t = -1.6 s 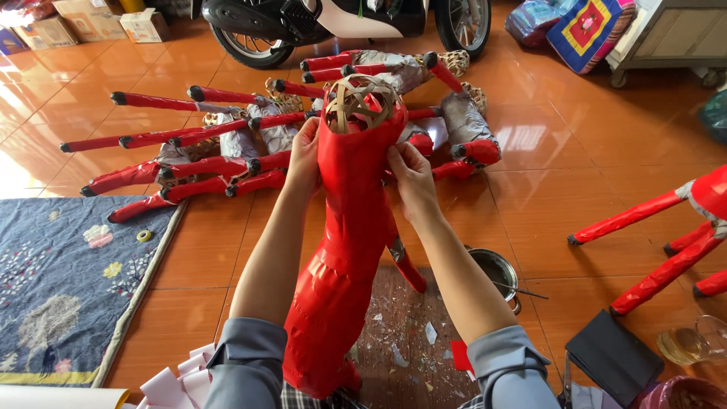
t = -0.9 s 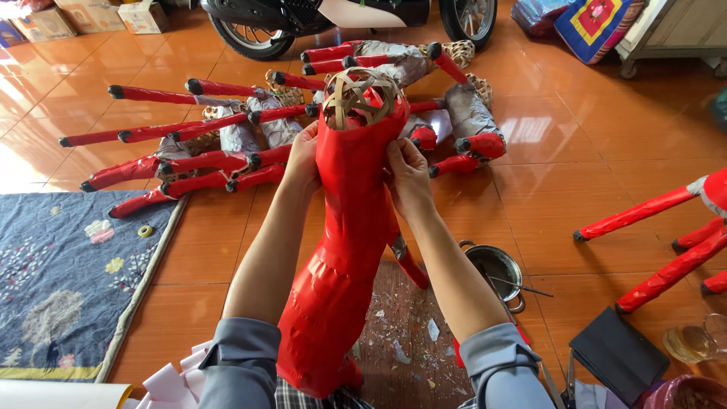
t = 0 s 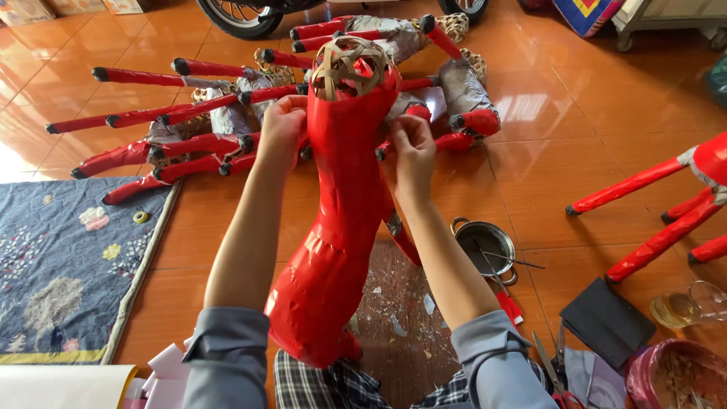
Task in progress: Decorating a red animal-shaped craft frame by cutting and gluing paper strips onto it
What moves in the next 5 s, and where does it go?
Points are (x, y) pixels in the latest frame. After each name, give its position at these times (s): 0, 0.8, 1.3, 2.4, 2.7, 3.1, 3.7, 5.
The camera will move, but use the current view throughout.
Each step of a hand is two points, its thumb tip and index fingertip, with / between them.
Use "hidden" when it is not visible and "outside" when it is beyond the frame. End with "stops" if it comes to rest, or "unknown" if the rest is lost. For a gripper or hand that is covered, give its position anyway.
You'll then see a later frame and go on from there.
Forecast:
red paper horse frame: (343, 204) (343, 208) (354, 206) (366, 158) (410, 183) (394, 170) (374, 188) (374, 188)
left hand: (306, 113)/(313, 101) (269, 127)/(309, 131) (324, 368)/(338, 365) (365, 292)/(357, 278) (367, 298)/(355, 275) (365, 290)/(355, 269) (349, 313)/(327, 293) (250, 408)/(230, 393)
right hand: (396, 121)/(398, 119) (413, 129)/(418, 118) (388, 233)/(386, 223) (387, 277)/(385, 270) (403, 287)/(420, 266) (409, 267)/(422, 252) (419, 333)/(431, 312) (420, 366)/(423, 369)

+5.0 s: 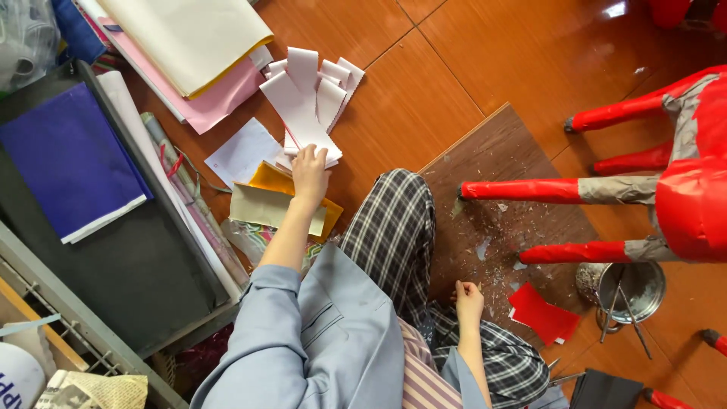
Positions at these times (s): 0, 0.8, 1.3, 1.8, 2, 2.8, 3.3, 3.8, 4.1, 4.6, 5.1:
stack of red-and-white paper strips: (298, 114) (272, 60) (273, 57) (465, 234) (471, 284) (520, 323) (522, 342) (539, 301) (517, 305) (535, 296) (536, 299)
red-handled scissors: (533, 403) (533, 403) (533, 403) (533, 403) (533, 403) (533, 403) (533, 403) (533, 403) (527, 379) (547, 399) (548, 395)
left hand: (328, 175)/(326, 150) (296, 100)/(296, 92) (281, 86)/(288, 89) (441, 301)/(455, 284) (456, 247)/(445, 230) (538, 316)/(544, 300) (550, 336)/(568, 292) (601, 281)/(597, 250) (560, 283)/(558, 263) (543, 290)/(552, 274) (557, 296)/(566, 272)
right hand: (456, 282)/(455, 284) (461, 253)/(454, 254) (459, 252)/(454, 248) (447, 243)/(462, 232) (470, 284)/(508, 269) (546, 328)/(540, 321) (550, 328)/(548, 324) (558, 387)/(559, 380) (506, 397)/(541, 391) outside/(517, 381) outside/(513, 382)

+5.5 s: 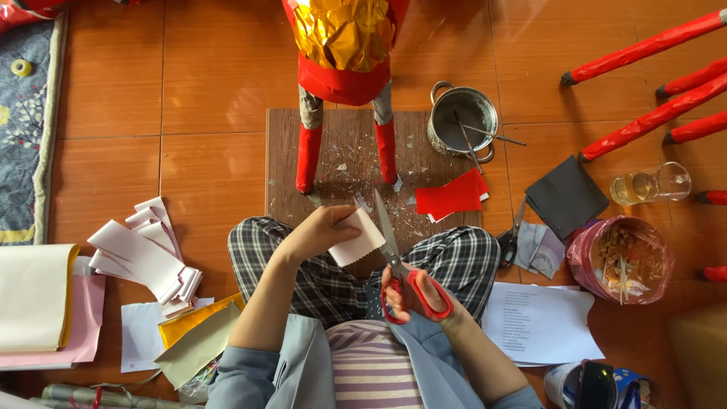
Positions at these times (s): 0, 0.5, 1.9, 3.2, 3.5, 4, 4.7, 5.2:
stack of red-and-white paper strips: (357, 236) (366, 232) (328, 238) (383, 219) (366, 205) (370, 224) (388, 226) (385, 229)
red-handled scissors: (398, 267) (406, 212) (396, 261) hidden hidden hidden hidden hidden
thin glue brush: (468, 143) (468, 143) (468, 143) (468, 143) (468, 143) (470, 134) (472, 120) (440, 161)
left hand: (357, 235)/(361, 223) (374, 232)/(372, 213) (341, 239)/(343, 235) (385, 213)/(390, 210) (350, 207)/(353, 186) (364, 228)/(369, 219) (359, 237)/(361, 227) (361, 227)/(361, 224)
right hand: (424, 270)/(380, 278) (382, 232)/(395, 205) (418, 275)/(376, 275) (350, 264)/(356, 248) (384, 230)/(383, 209) (403, 217)/(400, 219) (469, 158)/(473, 136) (434, 171)/(440, 159)

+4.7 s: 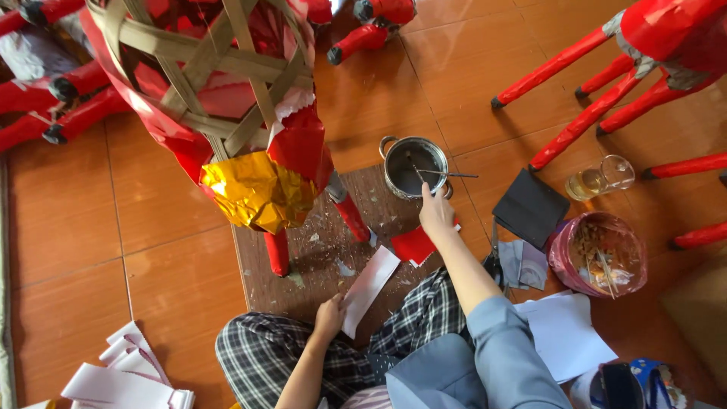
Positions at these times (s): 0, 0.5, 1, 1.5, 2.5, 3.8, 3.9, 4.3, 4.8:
thin glue brush: (418, 175) (399, 219) (397, 249) (384, 268) (354, 312) (320, 256) (322, 255) (380, 283) hidden
left hand: (345, 308)/(344, 296) (343, 298)/(343, 294) (329, 291)/(334, 291) (337, 286)/(337, 282) (347, 297)/(343, 297) (334, 312)/(339, 298) (335, 313)/(339, 299) (332, 300)/(328, 297) (332, 276)/(330, 276)
right hand: (427, 208)/(424, 186) (398, 227)/(400, 214) (408, 227)/(404, 220) (399, 296)/(394, 295) (386, 328)/(376, 320) (338, 280)/(335, 269) (337, 282)/(335, 270) (387, 285)/(383, 277) (356, 267)/(349, 258)

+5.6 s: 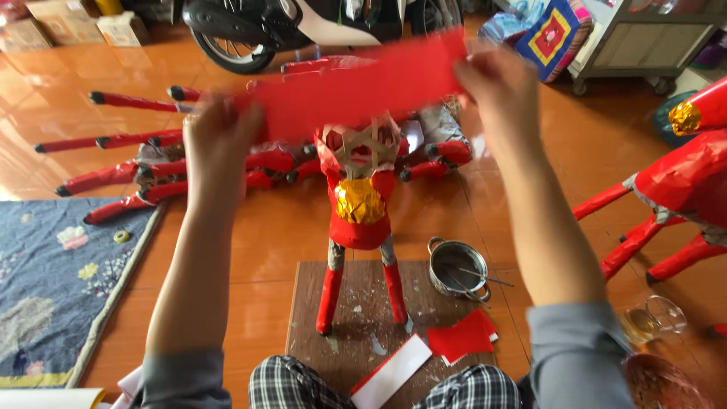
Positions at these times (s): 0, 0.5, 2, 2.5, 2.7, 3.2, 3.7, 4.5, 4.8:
red paper horse frame: (359, 199) (359, 199) (356, 193) (347, 186) (363, 209) stops
red paper strip with white back: (354, 89) (351, 99) (357, 131) hidden hidden hidden hidden hidden hidden
left hand: (262, 114)/(251, 106) (290, 119)/(297, 114) (314, 146)/(319, 126) (309, 179)/(306, 154) (291, 248)/(290, 242) (357, 369)/(358, 369) (358, 379)/(362, 377) (381, 388)/(361, 362) (367, 374)/(365, 365)
right hand: (455, 64)/(456, 51) (411, 108)/(404, 105) (414, 164)/(401, 132) (405, 207)/(395, 185) (458, 294)/(462, 279) outside outside outside (439, 365)/(437, 363)

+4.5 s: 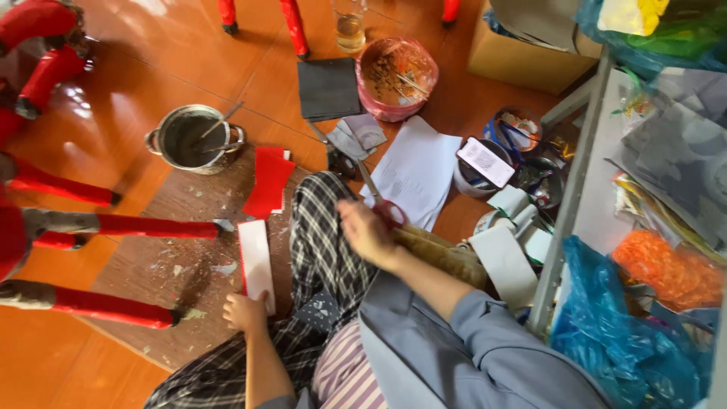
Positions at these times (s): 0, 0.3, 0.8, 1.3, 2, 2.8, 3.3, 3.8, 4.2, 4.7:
stack of red-and-white paper strips: (256, 265) (256, 270) (237, 275) stops
thin glue brush: (216, 149) (217, 153) (220, 160) (243, 210) (207, 280) (270, 293) (176, 294) (176, 299) (223, 197) (56, 213)
red paper strip with white back: hidden hidden (250, 282) (224, 289) (231, 286) (217, 290) (215, 294) (213, 294) (185, 298) (140, 316)
left hand: (268, 291)/(235, 299) (252, 296)/(242, 294) (238, 318)/(235, 312) (233, 304)/(237, 302) (254, 295)/(246, 294) (235, 305)/(244, 306) (245, 314)/(233, 311) (252, 317)/(248, 305) (210, 313)/(206, 315) (116, 310)/(117, 305)
right hand: (342, 220)/(337, 209) (261, 239)/(260, 240) (231, 166)/(231, 159) (234, 202)/(231, 211) (241, 271)/(230, 272) (295, 292)/(286, 291) (229, 294)/(212, 293) (224, 296)/(207, 295) (249, 205)/(238, 197) (120, 298)/(95, 295)

